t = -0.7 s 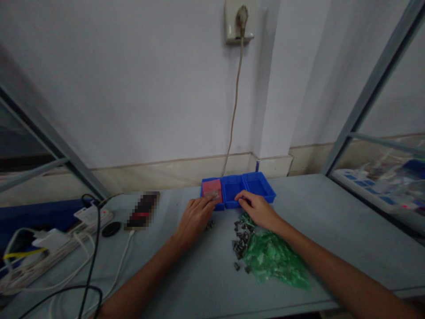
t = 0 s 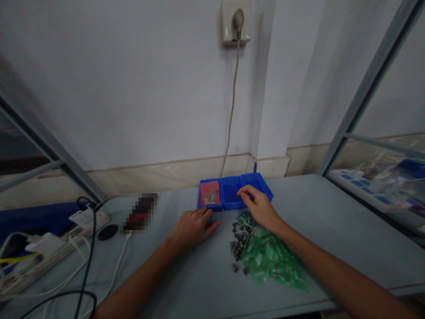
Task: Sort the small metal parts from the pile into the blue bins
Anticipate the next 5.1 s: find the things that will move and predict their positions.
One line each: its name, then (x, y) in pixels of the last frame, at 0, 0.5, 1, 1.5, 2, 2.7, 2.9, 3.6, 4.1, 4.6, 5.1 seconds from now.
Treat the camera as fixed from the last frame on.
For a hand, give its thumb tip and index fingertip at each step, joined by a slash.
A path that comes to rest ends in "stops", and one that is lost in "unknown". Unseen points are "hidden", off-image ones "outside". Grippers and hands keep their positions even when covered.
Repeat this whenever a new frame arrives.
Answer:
left hand: (219, 223)/(210, 220) (214, 221)/(211, 220) (216, 222)/(212, 220) (215, 223)/(208, 218) (215, 222)/(213, 220) (214, 222)/(213, 221) stops

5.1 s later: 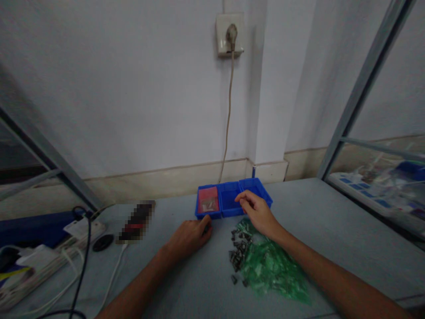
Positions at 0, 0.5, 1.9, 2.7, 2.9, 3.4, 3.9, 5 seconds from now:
right hand: (240, 199)/(236, 202) (241, 200)/(236, 202) (242, 195)/(239, 196) (244, 193)/(242, 195) (244, 192)/(241, 194) (243, 193)/(241, 195) (243, 194)/(241, 196) (246, 192)/(244, 193)

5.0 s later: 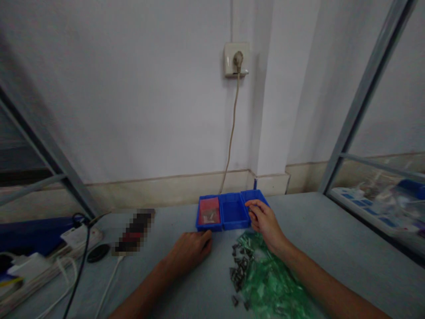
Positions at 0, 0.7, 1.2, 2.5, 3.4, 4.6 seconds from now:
right hand: (248, 205)/(246, 205) (247, 205)/(245, 206) (240, 211)/(242, 208) (248, 204)/(244, 206) (244, 209)/(241, 205) (246, 211)/(243, 207)

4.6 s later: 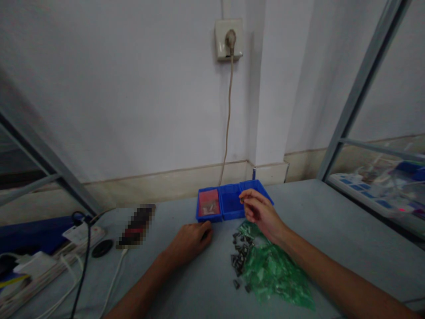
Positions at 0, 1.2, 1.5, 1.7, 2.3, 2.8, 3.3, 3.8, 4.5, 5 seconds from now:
small metal part: (242, 199) (235, 213) (235, 220) (237, 230) hidden hidden (237, 214) (234, 216) (232, 218) (241, 203)
right hand: (245, 201)/(242, 197) (236, 214)/(233, 213) (236, 218)/(234, 221) (236, 228)/(235, 232) (249, 260)/(242, 263) (246, 245)/(241, 248) (239, 214)/(235, 214) (235, 218)/(234, 218) (233, 218)/(229, 216) (242, 203)/(244, 200)

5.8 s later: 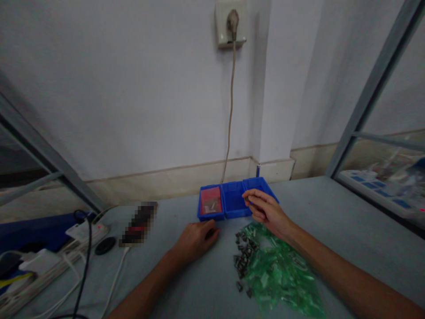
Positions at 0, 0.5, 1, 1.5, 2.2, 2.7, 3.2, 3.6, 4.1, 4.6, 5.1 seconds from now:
small metal part: (246, 198) (245, 201) (248, 199) (245, 203) (245, 203) (242, 206) (246, 201) (245, 201) (242, 205) (247, 201) (243, 202)
right hand: (248, 197)/(245, 197) (246, 200)/(244, 198) (248, 197)/(245, 197) (246, 201)/(245, 201) (247, 201)/(244, 201) (242, 209)/(244, 202) (247, 200)/(245, 201) (247, 200)/(243, 199) (243, 207)/(242, 202) (247, 199)/(244, 200) (246, 202)/(242, 198)

